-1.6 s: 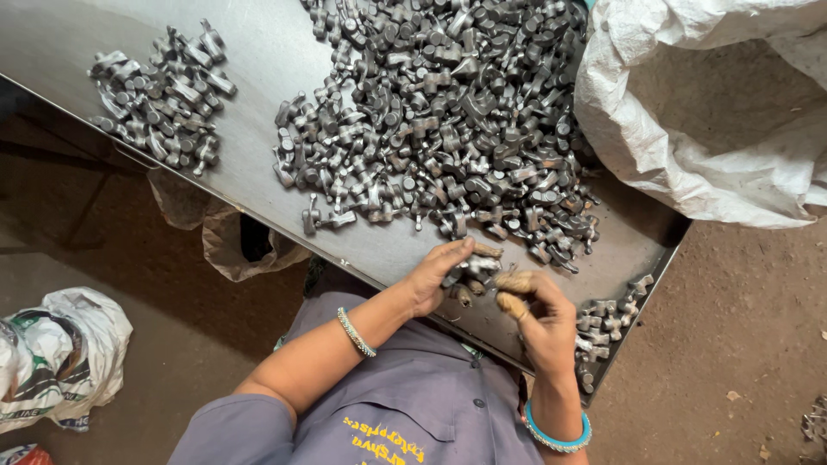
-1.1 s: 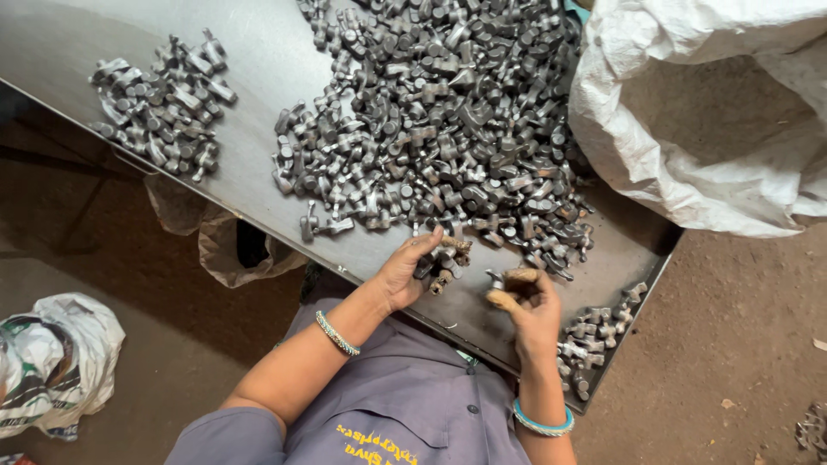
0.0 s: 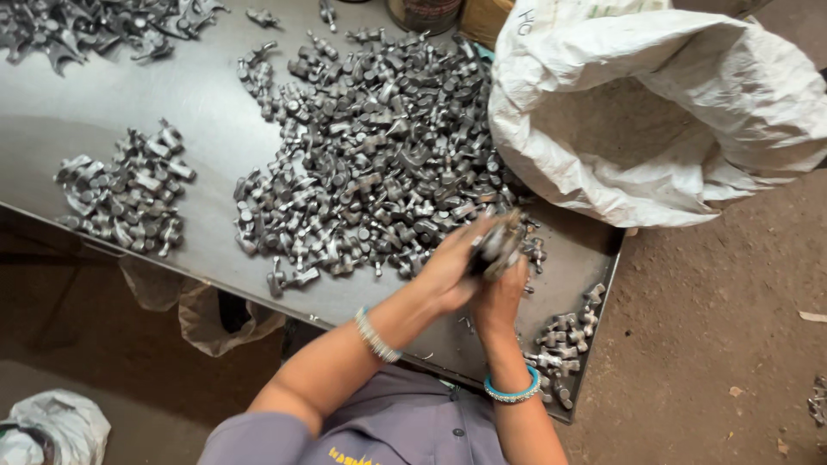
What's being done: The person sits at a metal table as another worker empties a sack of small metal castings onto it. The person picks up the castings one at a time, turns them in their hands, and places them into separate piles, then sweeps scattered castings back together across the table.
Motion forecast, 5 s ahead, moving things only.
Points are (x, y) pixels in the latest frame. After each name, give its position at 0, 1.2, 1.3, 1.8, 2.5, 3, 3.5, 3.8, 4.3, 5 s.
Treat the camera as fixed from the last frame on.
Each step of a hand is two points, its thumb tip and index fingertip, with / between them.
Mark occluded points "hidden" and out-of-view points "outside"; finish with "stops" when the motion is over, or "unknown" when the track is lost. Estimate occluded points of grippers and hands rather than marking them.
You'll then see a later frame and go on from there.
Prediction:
handful of small metal castings: (491, 249) (584, 94) stops
small metal casting: hidden hidden hidden hidden (484, 256) (602, 331) (605, 390) (594, 389) hidden hidden
left hand: (481, 212)/(508, 219) (478, 285)/(472, 276) (476, 286)/(467, 285) (474, 286)/(469, 298) (458, 288)/(454, 293) (464, 325)/(457, 317) (469, 336)/(468, 324) (476, 342)/(478, 329) (485, 351)/(485, 337) (452, 254)/(451, 249)
right hand: (481, 266)/(490, 241) (498, 302)/(508, 285) (505, 301)/(507, 285) (513, 302)/(499, 300) (475, 264)/(485, 242) (571, 322)/(599, 315) (587, 380)/(607, 379) (575, 381)/(591, 380) (586, 297)/(600, 291) (469, 190)/(454, 161)

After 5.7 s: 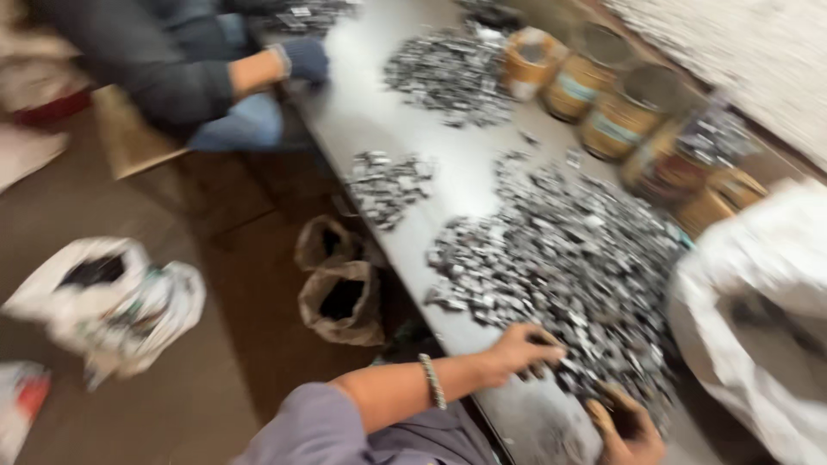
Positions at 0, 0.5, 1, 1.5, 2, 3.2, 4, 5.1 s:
small metal casting: hidden (528, 401) (522, 399) (593, 405) (573, 417) hidden hidden hidden
small metal casting: hidden hidden hidden hidden hidden (546, 431) outside outside
left hand: (560, 352)/(558, 350) (522, 379)/(518, 391) (511, 381)/(510, 390) (579, 383)/(569, 392) (564, 385)/(565, 415) (519, 402)/(527, 379) (536, 448)/(547, 422) (527, 398)/(520, 387)
right hand: (596, 398)/(609, 381) (537, 417)/(549, 406) (536, 414)/(550, 399) (601, 422)/(621, 413) (589, 434)/(594, 426) (537, 442)/(564, 441) outside outside

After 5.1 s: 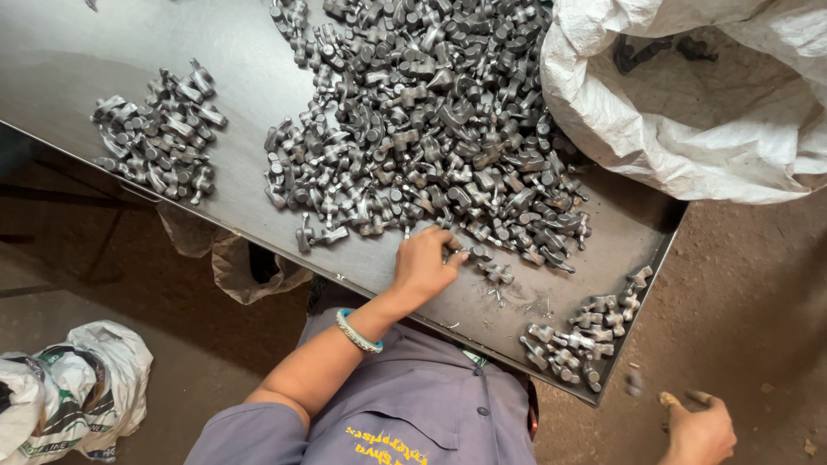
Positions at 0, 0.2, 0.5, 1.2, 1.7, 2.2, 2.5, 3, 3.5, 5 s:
handful of small metal castings: (451, 253) (440, 280) (452, 297) (443, 269) (445, 277) (491, 279) (512, 257) (495, 272) (494, 277) hidden
left hand: (464, 257)/(455, 251) (468, 266)/(458, 266) (480, 277)/(474, 286) (453, 228)/(465, 245) (459, 240)/(469, 257) (510, 266)/(511, 266) (526, 282)/(530, 255) (514, 305)/(518, 268) (515, 297)/(513, 276) (489, 281)/(485, 278)
right hand: (665, 391)/(692, 387) (641, 335)/(659, 324) (517, 281)/(516, 259) (501, 287)/(523, 261) (534, 287)/(543, 271) (534, 270)/(544, 262) (557, 269)/(563, 257) (537, 288)/(551, 276) (537, 286)/(538, 281) (522, 296)/(524, 287)

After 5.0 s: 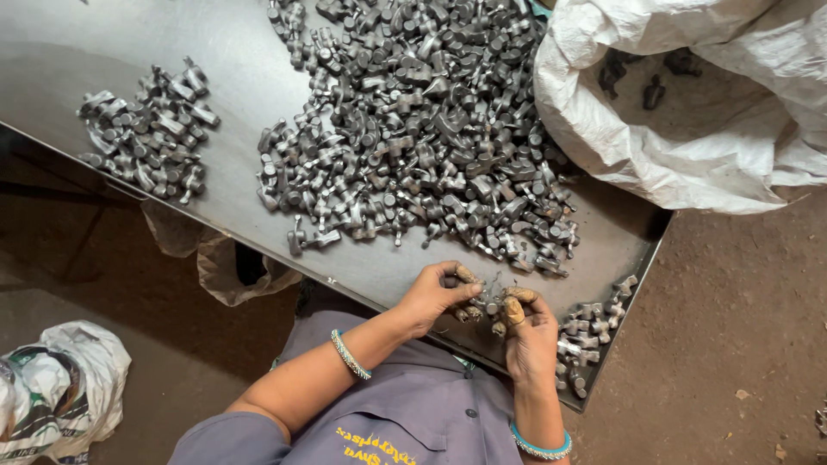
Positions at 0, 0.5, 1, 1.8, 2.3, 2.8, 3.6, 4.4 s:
small metal casting: (487, 305) (448, 292) (487, 281) (497, 284) (502, 291) (495, 297) hidden hidden
small metal casting: hidden hidden hidden hidden hidden hidden (496, 289) (544, 326)
left hand: (479, 287)/(475, 284) (469, 256)/(477, 271) (473, 257)/(487, 250) (484, 274)/(487, 274) (490, 280)/(485, 285) (490, 286)/(485, 282) (468, 263)/(489, 232) (465, 282)/(489, 256)
right hand: (511, 302)/(513, 294) (503, 290)/(520, 270) (500, 300)/(523, 276) (504, 304)/(516, 288) (518, 301)/(516, 291) (494, 313)/(508, 292) (585, 336)/(610, 335) (559, 336)/(556, 318)

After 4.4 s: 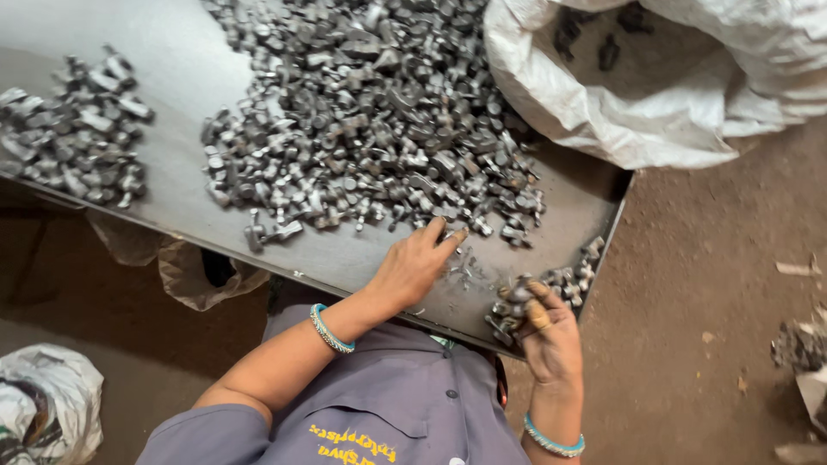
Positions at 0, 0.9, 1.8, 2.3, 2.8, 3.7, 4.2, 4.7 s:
small metal casting: (451, 236) (463, 257) hidden hidden hidden hidden hidden hidden
small metal casting: hidden hidden hidden (489, 254) (502, 278) hidden hidden hidden
handful of small metal castings: hidden hidden hidden hidden (436, 255) (405, 246) (425, 245) (416, 256)
left hand: (439, 261)/(460, 233) (446, 259)/(453, 245) (448, 241)/(453, 239) (433, 253)/(439, 211) (444, 268)/(439, 233) (429, 252)/(428, 225) (440, 251)/(432, 243) (442, 250)/(436, 252)
right hand: (534, 304)/(531, 287) (555, 293)/(577, 284) (474, 252)/(490, 235) (490, 267)/(507, 255) (515, 289)/(513, 274) (474, 258)/(475, 237) (519, 276)/(544, 266) (492, 273)/(500, 255)

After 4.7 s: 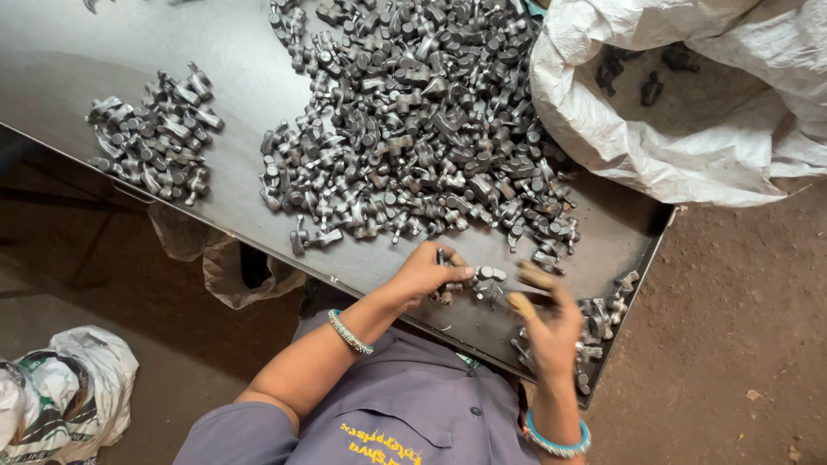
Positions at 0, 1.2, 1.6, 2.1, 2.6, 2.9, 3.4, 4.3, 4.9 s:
handful of small metal castings: (446, 274) (434, 263) (448, 270) (489, 287) (645, 63) stops
small metal casting: hidden (484, 279) (520, 296) hidden hidden hidden hidden hidden hidden
small metal casting: hidden hidden hidden hidden (518, 266) (519, 275) (494, 282) hidden hidden
small metal casting: hidden hidden hidden hidden hidden hidden hidden (520, 262) (523, 292)
left hand: (471, 271)/(465, 273) (440, 225)/(446, 240) (460, 245)/(464, 258) (508, 258)/(509, 267) (628, 150)/(621, 126) (507, 274)/(512, 248) (479, 276)/(478, 279) (497, 226)/(517, 191) (491, 272)/(491, 257)
right hand: (520, 298)/(529, 280) (479, 288)/(494, 273) (538, 295)/(525, 293) (530, 279)/(539, 268) (512, 282)/(519, 271) (528, 287)/(543, 275) (512, 290)/(513, 273) (531, 269)/(546, 259) (537, 301)/(547, 292)

